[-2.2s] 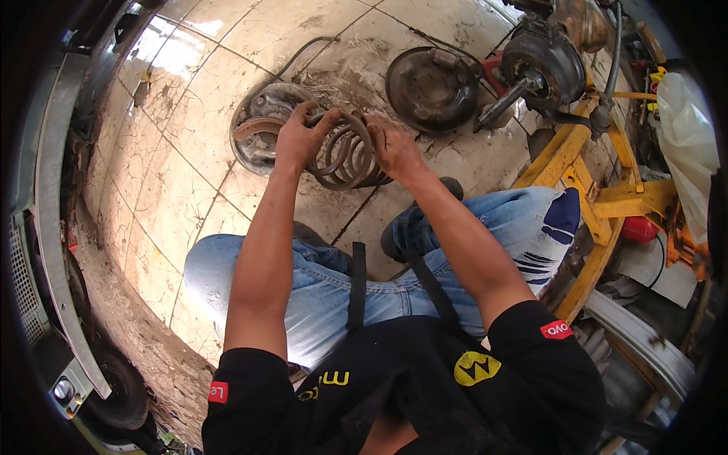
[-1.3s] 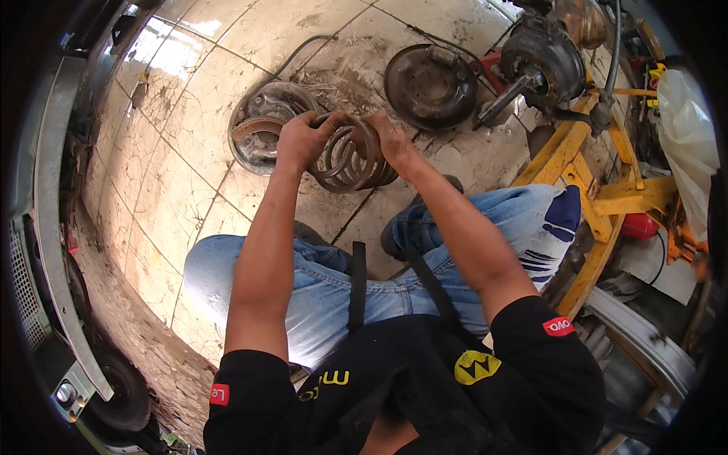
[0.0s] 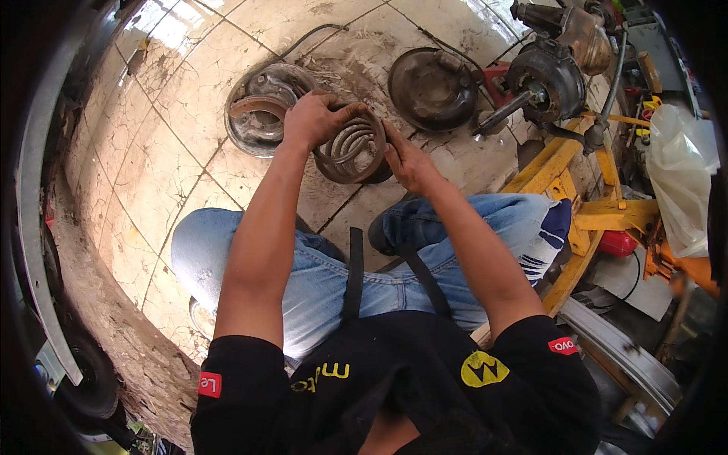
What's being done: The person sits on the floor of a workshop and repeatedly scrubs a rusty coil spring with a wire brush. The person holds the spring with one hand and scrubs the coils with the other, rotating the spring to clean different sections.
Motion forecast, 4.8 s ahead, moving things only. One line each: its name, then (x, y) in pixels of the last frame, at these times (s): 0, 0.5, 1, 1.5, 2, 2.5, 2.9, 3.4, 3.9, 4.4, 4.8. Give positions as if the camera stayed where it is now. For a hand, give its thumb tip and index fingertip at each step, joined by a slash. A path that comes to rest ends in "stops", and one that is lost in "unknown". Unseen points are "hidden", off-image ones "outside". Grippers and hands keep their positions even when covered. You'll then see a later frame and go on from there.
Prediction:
rusty coil spring: (350, 148) (352, 142) (359, 149) (355, 150) (346, 143) (347, 156) (338, 150) (335, 153) (336, 155) (346, 166) (353, 158)
brown abrasive pad: (383, 168) (383, 165) (383, 169) (382, 173) (373, 167) (389, 155) (354, 155) (348, 158) (349, 161) (360, 163) (361, 155)
left hand: (367, 112)/(340, 113) (360, 105)/(342, 106) (373, 116)/(355, 109) (370, 116)/(349, 105) (350, 103)/(326, 104) (339, 124)/(319, 116) (327, 106)/(297, 98) (314, 110)/(297, 105) (324, 115)/(303, 108) (349, 143)/(334, 115) (343, 140)/(331, 104)
right hand: (383, 143)/(382, 120) (384, 138)/(385, 120) (372, 129)/(373, 121) (367, 127)/(372, 125) (369, 145)/(383, 144) (383, 143)/(398, 146) (354, 137)/(364, 141) (363, 129)/(353, 146) (359, 140)/(348, 154) (362, 133)/(356, 148) (367, 126)/(358, 139)

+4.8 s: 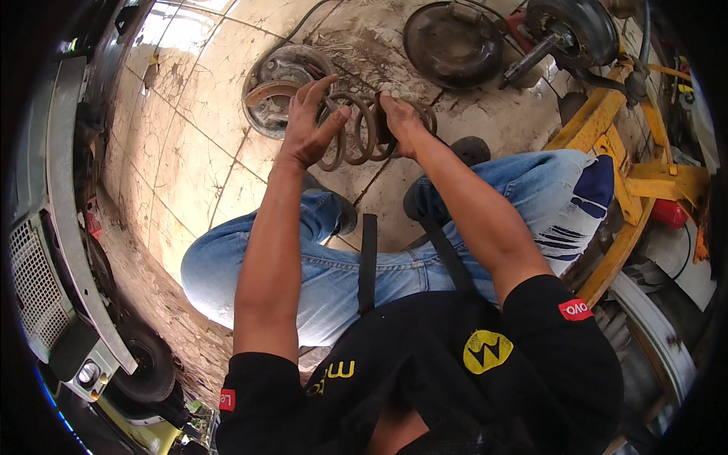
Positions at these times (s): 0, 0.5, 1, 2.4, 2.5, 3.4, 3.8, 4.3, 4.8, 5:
rusty coil spring: (370, 129) (392, 124) (400, 126) (404, 121) (403, 120) (363, 96) (357, 101) (358, 100) (365, 95) (370, 92)
brown abrasive pad: (383, 124) (385, 126) hidden hidden hidden hidden hidden (344, 57) (362, 52) (392, 98)
left hand: (348, 113)/(331, 79) (340, 127)/(319, 127) (334, 115)/(343, 126) (338, 111)/(351, 129) (338, 111)/(351, 129) (325, 71)/(343, 78) (322, 69)/(330, 72) (318, 74)/(333, 74) (325, 67)/(337, 67) (329, 67)/(341, 68)
right hand: (383, 93)/(379, 107) (383, 103)/(398, 105) (438, 88)/(454, 93) (433, 103)/(447, 105) (431, 101)/(445, 102) (375, 127)/(363, 117) (411, 105)/(404, 85) (353, 68)/(356, 37) (367, 71)/(370, 35) (393, 111)/(394, 65)

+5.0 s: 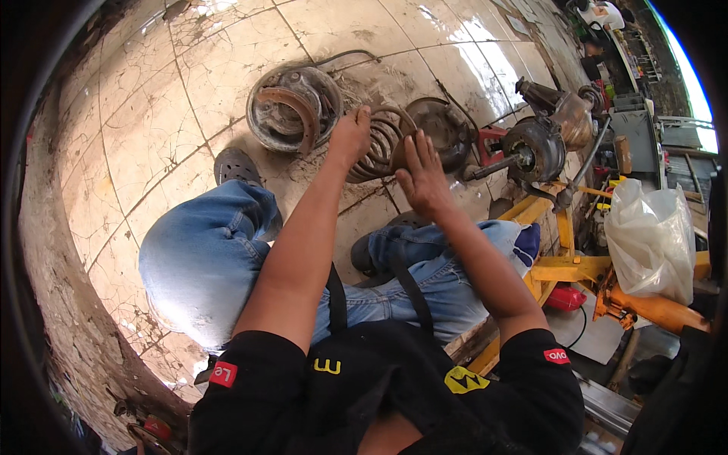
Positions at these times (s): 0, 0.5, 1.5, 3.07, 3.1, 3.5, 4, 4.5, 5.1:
brown abrasive pad: (400, 156) (391, 154) (407, 135) (406, 147) (408, 142) (389, 154) (401, 143) (410, 142) (402, 148)
left hand: (365, 108)/(364, 113) (360, 107)/(360, 119) (357, 107)/(360, 109) (354, 136)/(364, 134) (353, 137)/(364, 135) (347, 134)/(360, 135) stops
right hand: (399, 165)/(414, 133) (389, 163)/(397, 124) (381, 177)/(388, 143) (397, 176)/(388, 145) (401, 174)/(393, 142) (391, 187)/(378, 152) (398, 182)/(390, 143) (401, 180)/(394, 142) (394, 186)/(388, 147)

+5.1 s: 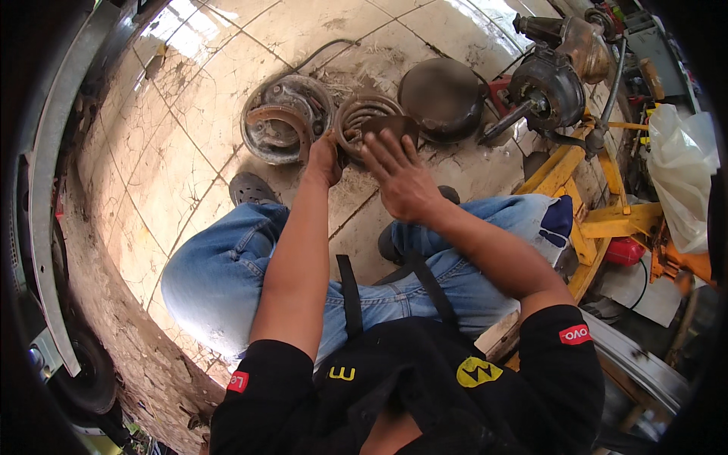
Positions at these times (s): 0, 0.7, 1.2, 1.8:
rusty coil spring: (367, 129) (365, 134) (364, 142) (370, 144)
brown abrasive pad: (390, 130) (394, 114) (384, 104) (382, 111)
right hand: (395, 171)/(373, 134) (383, 172)/(375, 138) (374, 158)/(368, 126) (390, 122)/(383, 98)

